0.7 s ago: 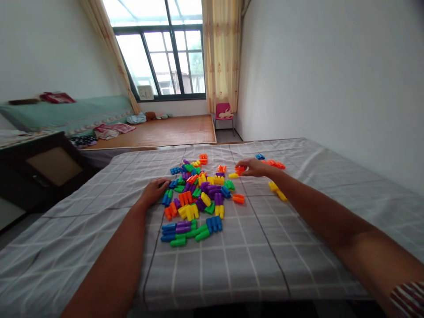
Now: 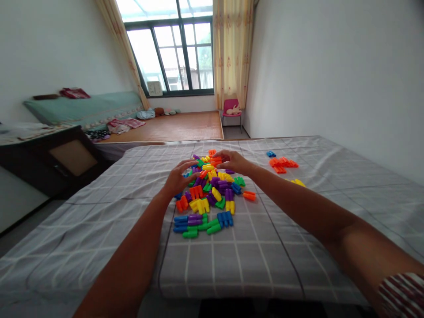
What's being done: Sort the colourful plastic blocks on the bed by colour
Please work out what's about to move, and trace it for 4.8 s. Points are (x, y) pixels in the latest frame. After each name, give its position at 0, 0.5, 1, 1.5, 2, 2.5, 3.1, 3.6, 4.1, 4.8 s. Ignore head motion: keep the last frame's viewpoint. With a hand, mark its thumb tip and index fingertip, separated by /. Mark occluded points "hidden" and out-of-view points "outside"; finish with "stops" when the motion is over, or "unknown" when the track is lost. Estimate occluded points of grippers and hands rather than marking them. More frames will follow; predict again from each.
orange plastic block: (216, 161) (279, 143) (292, 161) stops
orange plastic block: (213, 157) (213, 157) (213, 157) (213, 157) (213, 157) (217, 162) (303, 154) (300, 162) stops
left hand: (196, 172)/(197, 165) (185, 174)/(186, 169) (186, 175)/(186, 174) (184, 174)/(186, 173) (184, 177)/(188, 175) (184, 177)/(188, 175) (183, 176)/(185, 175) (183, 176)/(185, 175) (181, 175)/(184, 173) (189, 180)/(193, 179)
right hand: (217, 170)/(214, 160) (272, 147)/(275, 144) (292, 159)/(297, 160) (294, 150)/(297, 149) (219, 154)/(216, 152) (219, 163)/(220, 159) (301, 152)/(304, 154) (301, 160)/(303, 163) (307, 157)/(307, 156) (212, 183)/(210, 182)

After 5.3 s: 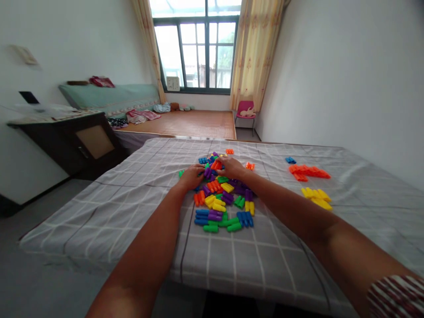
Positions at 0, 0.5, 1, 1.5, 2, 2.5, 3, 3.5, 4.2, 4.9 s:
orange plastic block: (217, 165) (317, 154) (328, 168) stops
orange plastic block: (199, 198) (199, 198) (199, 198) (199, 198) (199, 198) (199, 198) (199, 198) (197, 198) (244, 181) (275, 163)
left hand: (205, 175)/(209, 174) (204, 174)/(206, 173) (204, 173)/(204, 172) (203, 168)/(203, 168) (221, 183)/(224, 178) (197, 167)/(203, 164) (194, 166)/(200, 162) (196, 166)/(202, 164) stops
right hand: (218, 171)/(216, 164) (314, 160)/(313, 152) (329, 173)/(322, 165) (331, 172)/(327, 161) (287, 166)/(280, 160) (228, 176)/(220, 174) (206, 197)/(200, 195) (199, 201)/(190, 196) (245, 187)/(241, 181) (274, 169)/(272, 162)

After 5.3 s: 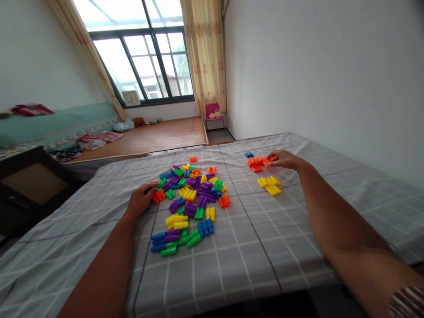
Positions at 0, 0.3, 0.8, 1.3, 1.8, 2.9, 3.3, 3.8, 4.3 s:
orange plastic block: (212, 170) (212, 170) (212, 170) (212, 170) (221, 172) (267, 163) (266, 164) hidden hidden
left hand: (154, 189)/(159, 185) (154, 189)/(159, 185) (155, 189)/(161, 186) (156, 191)/(163, 187) (156, 191)/(164, 187) (156, 190)/(162, 187) (157, 190)/(163, 187) (184, 184)/(189, 183) (227, 204)/(233, 200)
right hand: (268, 165)/(267, 161) (268, 170)/(267, 165) (271, 169)/(269, 167) (221, 174)/(212, 173) (221, 174)/(219, 174) (270, 168)/(263, 163) (270, 167)/(263, 166) (244, 174)/(240, 173) (281, 147)/(276, 144)

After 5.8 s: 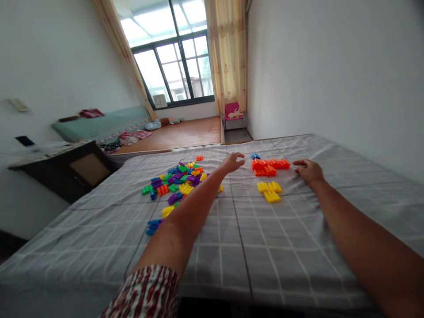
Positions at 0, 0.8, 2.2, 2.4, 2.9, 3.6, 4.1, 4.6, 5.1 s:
orange plastic block: (198, 171) (197, 173) (258, 169) stops
orange plastic block: (199, 158) (199, 158) (199, 158) (199, 158) (199, 158) (199, 157) (243, 167) (248, 176) (251, 173)
left hand: (242, 163)/(242, 159) (194, 176)/(196, 174) (260, 174)/(260, 168) (258, 176)/(256, 170) (232, 162)/(231, 160) (198, 163)/(201, 158) (248, 172)/(244, 173) (246, 180)/(248, 173) (248, 177)/(248, 172)
right hand: (298, 168)/(293, 164) (299, 169)/(294, 166) (297, 167)/(290, 164) (297, 167)/(290, 164) (303, 165)/(300, 159) (302, 166)/(298, 161) (296, 163)/(293, 162) (300, 166)/(295, 161) (293, 168)/(287, 159)

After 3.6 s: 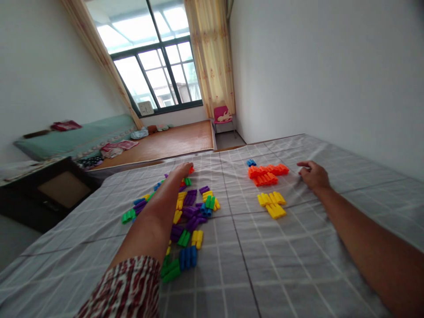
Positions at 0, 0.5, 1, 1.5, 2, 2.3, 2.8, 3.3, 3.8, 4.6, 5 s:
orange plastic block: (191, 169) (241, 178) (247, 186) (250, 183) stops
purple plastic block: (205, 190) (205, 190) (205, 190) (205, 190) (205, 190) (205, 190) (205, 190) (205, 190) (205, 190) (220, 204) (236, 214)
left hand: (190, 175)/(193, 169) (248, 183)/(242, 184) (245, 192)/(247, 183) (247, 188)/(247, 181) (251, 189)/(248, 181) (248, 189)/(248, 180) (175, 192)/(178, 187) (177, 188)/(177, 181) (191, 216)/(197, 208) (219, 214)/(226, 204) (243, 225)/(250, 220)
right hand: (303, 170)/(298, 165) (296, 168)/(293, 166) (301, 171)/(294, 166) (294, 174)/(286, 164) (291, 176)/(287, 163) (292, 179)/(287, 164) (299, 175)/(298, 164) (299, 174)/(295, 168) stops

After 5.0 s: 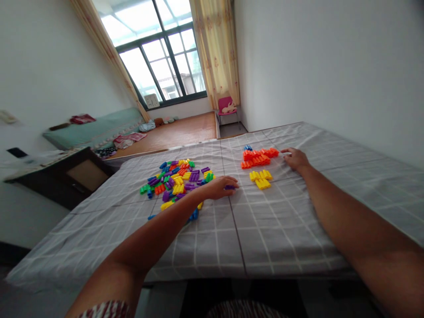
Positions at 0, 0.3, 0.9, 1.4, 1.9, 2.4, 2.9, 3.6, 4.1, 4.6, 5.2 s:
blue plastic block: (164, 165) (164, 165) (164, 165) (160, 162) (228, 149) (241, 149) stops
blue plastic block: hidden hidden hidden hidden (165, 169) (165, 169) (165, 169) (165, 169) (167, 168) (188, 151) (252, 141)
left hand: (234, 193)/(240, 190) (214, 178)/(219, 177) (160, 164)/(162, 160) (163, 165)/(164, 163) (229, 148)/(230, 148) (241, 154)/(241, 149) (242, 152)/(241, 146) (160, 169)/(160, 171) (169, 171)/(169, 168) (197, 149)/(195, 146) (251, 141)/(250, 138)

